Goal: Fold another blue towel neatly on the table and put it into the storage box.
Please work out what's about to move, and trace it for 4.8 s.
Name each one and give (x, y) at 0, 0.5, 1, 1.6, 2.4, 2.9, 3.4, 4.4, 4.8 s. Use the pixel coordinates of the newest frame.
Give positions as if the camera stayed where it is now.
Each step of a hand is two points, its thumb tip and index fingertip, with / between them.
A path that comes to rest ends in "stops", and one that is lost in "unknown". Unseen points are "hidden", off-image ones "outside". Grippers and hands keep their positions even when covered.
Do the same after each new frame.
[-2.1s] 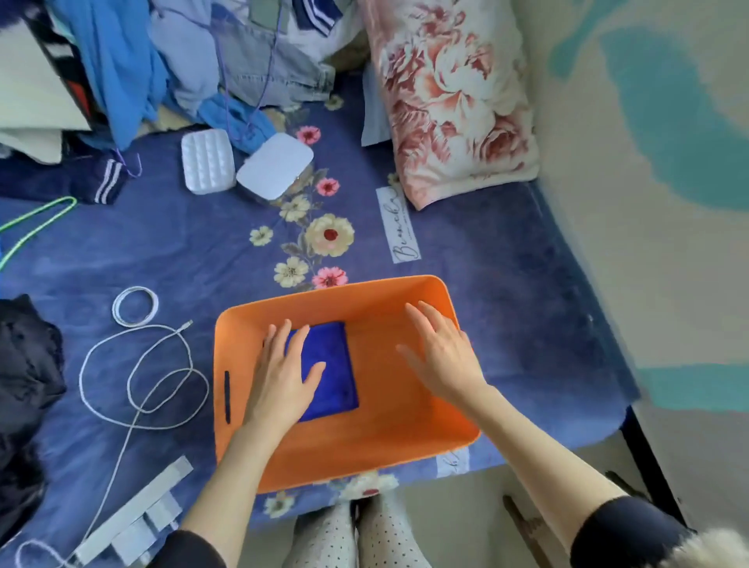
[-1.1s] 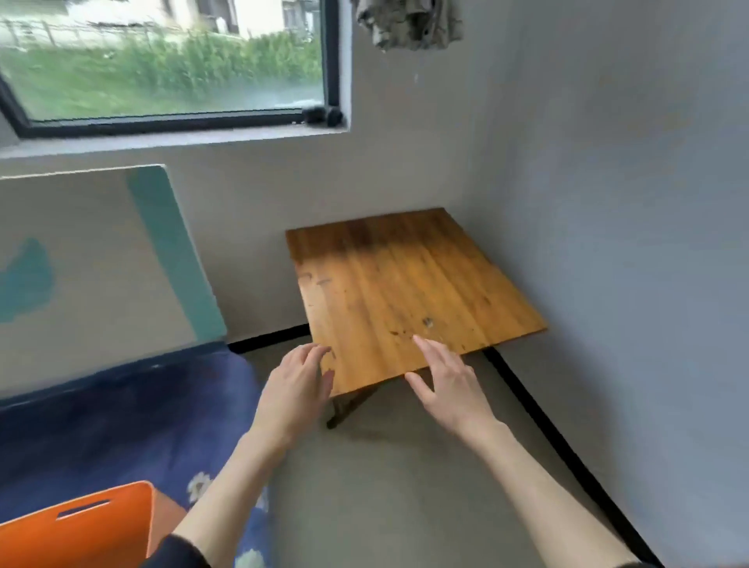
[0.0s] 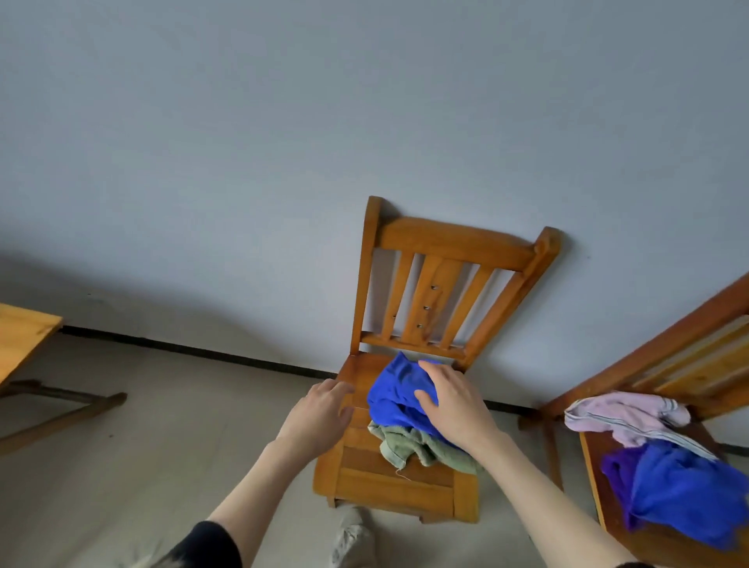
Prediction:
blue microfiber towel: (401, 396) (401, 396) (424, 395) (428, 381) (464, 329) (402, 284) (50, 398) outside outside
left hand: (355, 396)/(357, 377) (382, 386)/(384, 374) (401, 439)/(403, 425) (399, 372)/(402, 371) (460, 290)/(448, 270) (373, 144)/(387, 140) outside unknown
right hand: (417, 387)/(420, 356) (425, 385)/(424, 373) (423, 440)/(425, 431) (450, 411)/(452, 413) (464, 269)/(478, 289) (392, 213)/(393, 193) (23, 216)/(19, 216) outside outside

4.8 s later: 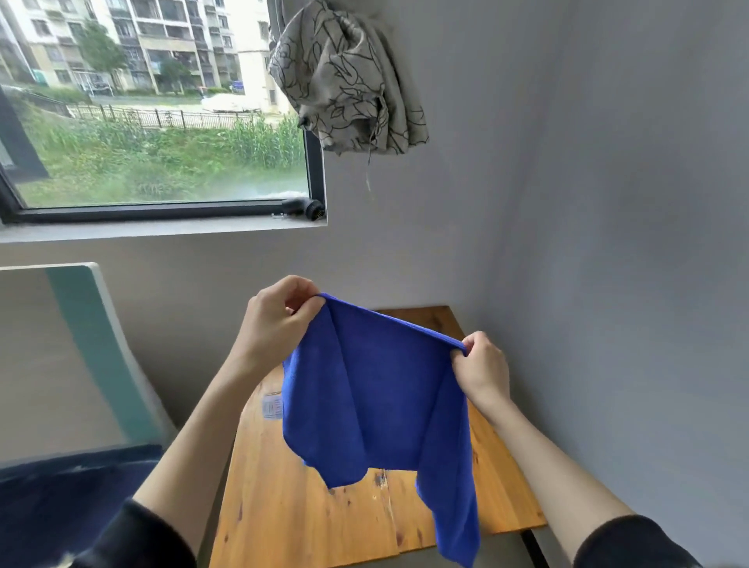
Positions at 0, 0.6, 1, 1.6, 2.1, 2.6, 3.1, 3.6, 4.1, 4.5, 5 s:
blue microfiber towel: (380, 398) (352, 351) (369, 402) (366, 437) (360, 410) (351, 410) (353, 404) (352, 395) (346, 393) (348, 395) (342, 384)
left hand: (317, 298)/(323, 300) (256, 299)/(266, 296) (240, 345)/(252, 343) (261, 381)/(262, 382) (289, 354)/(287, 357) (300, 379)/(293, 371) (276, 372)/(267, 374) (274, 376)/(275, 375) (270, 372)/(275, 366) (269, 368)/(277, 366) (258, 350)/(259, 342)
right hand: (460, 349)/(462, 349) (456, 336)/(460, 354) (458, 368)/(493, 390) (430, 356)/(455, 365) (415, 347)/(419, 349) (367, 368)/(372, 360) (354, 376)/(361, 367) (310, 387)/(313, 375) stops

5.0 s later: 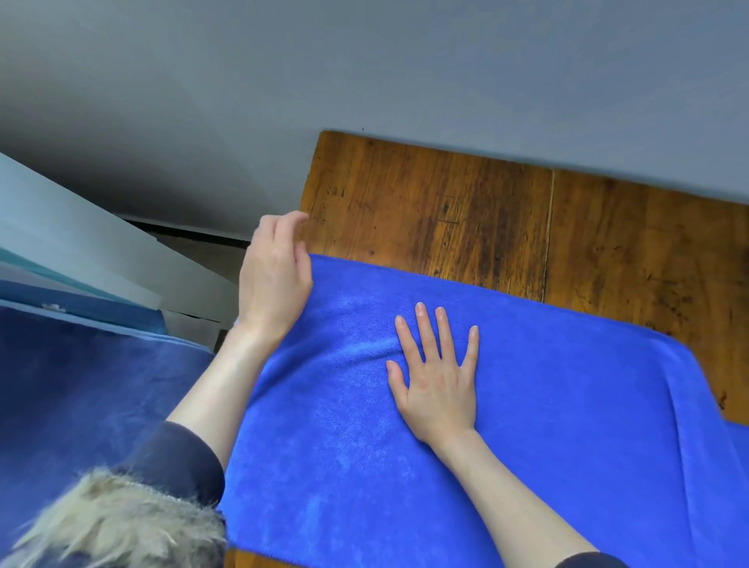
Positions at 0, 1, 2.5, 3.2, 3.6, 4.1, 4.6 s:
blue microfiber towel: (486, 433) (466, 450) (574, 481) (540, 477) (497, 490) (393, 482) (390, 426)
left hand: (296, 242)/(303, 218) (575, 441)/(568, 390) outside (736, 529)/outside (659, 513)/(664, 517) (335, 463)/(356, 470) (313, 458)/(279, 412)
right hand: (395, 360)/(404, 320) outside/(743, 445) outside outside outside (427, 321)/(422, 341) (447, 396)/(452, 345)

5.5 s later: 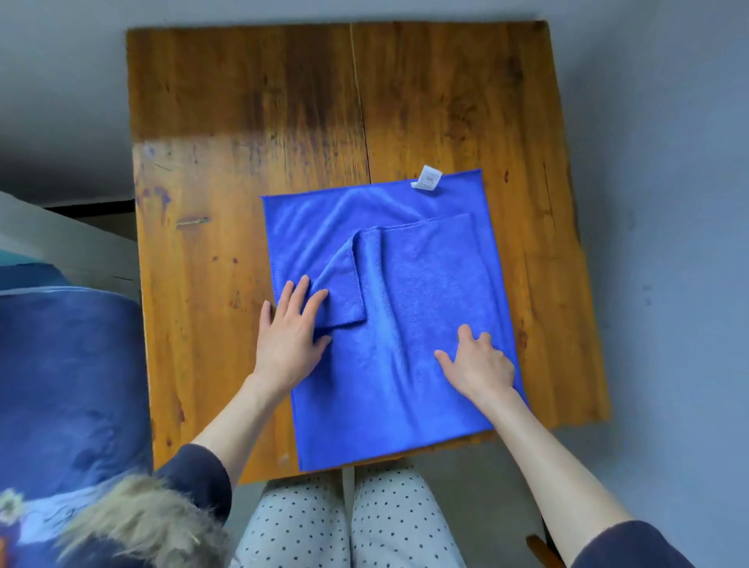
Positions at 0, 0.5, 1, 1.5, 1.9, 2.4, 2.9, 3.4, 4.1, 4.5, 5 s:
blue microfiber towel: (392, 319) (390, 325) (390, 325) (398, 319) (394, 317) (391, 316) (380, 291) (151, 62) (109, 163) (173, 108) (253, 76)
left hand: (324, 336)/(321, 289) (308, 320)/(332, 292) (341, 291)/(327, 298) (262, 216)/(273, 228) (272, 199)/(276, 200) (291, 204)/(287, 205) (207, 162)/(212, 171) unknown
right hand: (439, 348)/(465, 335) (463, 237)/(469, 223) (458, 236)/(466, 232) (529, 212)/(527, 207) (492, 192)/(490, 190) (474, 188)/(471, 186) (540, 152)/(529, 153) unknown

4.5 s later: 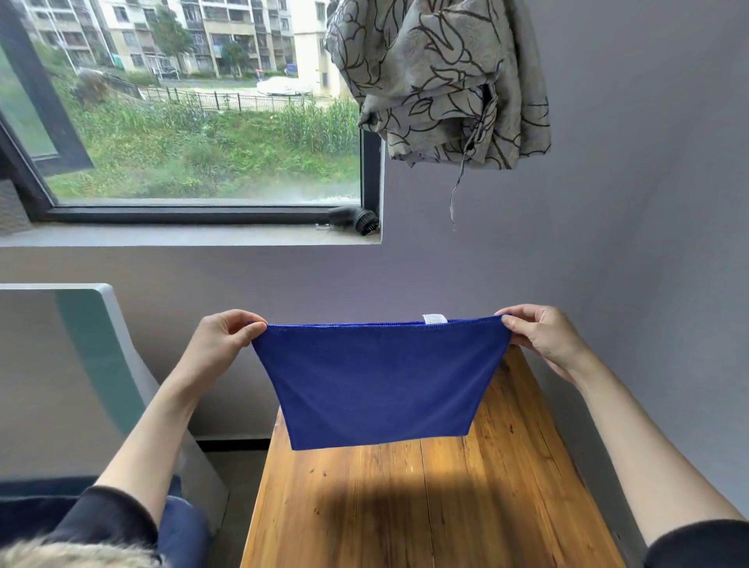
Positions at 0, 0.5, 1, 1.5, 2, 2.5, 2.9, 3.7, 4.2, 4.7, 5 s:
blue microfiber towel: (377, 381) (382, 371) (386, 419) (397, 524) (394, 516) (392, 512) (392, 510) (395, 509) (396, 507) (378, 498) (369, 495)
left hand: (263, 324)/(268, 326) (287, 309)/(291, 309) (289, 437)/(298, 436) (302, 529)/(300, 539) (315, 462)/(314, 466) (315, 455)/(315, 456) (316, 451)/(311, 455) (328, 489)/(323, 465) (309, 499)/(297, 502) (295, 473)/(291, 480) (295, 469)/(296, 473)
right hand: (501, 318)/(492, 318) (484, 307)/(477, 307) (500, 423)/(493, 420) (511, 547)/(503, 546) (477, 466)/(475, 467) (474, 454)/(471, 453) (468, 450)/(469, 452) (434, 484)/(441, 458) (370, 519)/(378, 487) (350, 507)/(364, 474) (357, 503)/(373, 478)

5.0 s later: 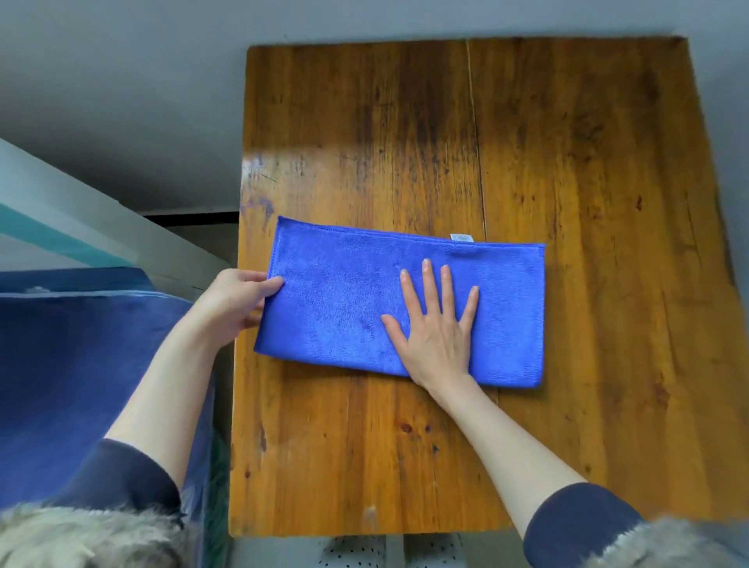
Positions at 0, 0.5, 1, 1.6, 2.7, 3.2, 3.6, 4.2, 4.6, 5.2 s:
blue microfiber towel: (404, 305) (472, 307) (477, 308) (466, 308) (476, 310) (476, 310) (471, 310) (460, 373) (471, 388) outside
left hand: (285, 278)/(288, 279) (433, 266)/(434, 250) (519, 305)/(515, 288) (518, 303)/(523, 289) (468, 291)/(464, 251) (448, 314)/(436, 275) (420, 299)/(403, 289) (408, 377)/(392, 365) (427, 404)/(408, 384) outside
right hand: (387, 317)/(408, 279) (509, 316)/(493, 297) (554, 336)/(535, 315) (542, 326)/(532, 325) (490, 292)/(497, 252) (529, 305)/(535, 270) (522, 300)/(527, 322) (501, 355)/(516, 356) (520, 362)/(508, 352) (354, 490)/(339, 486)

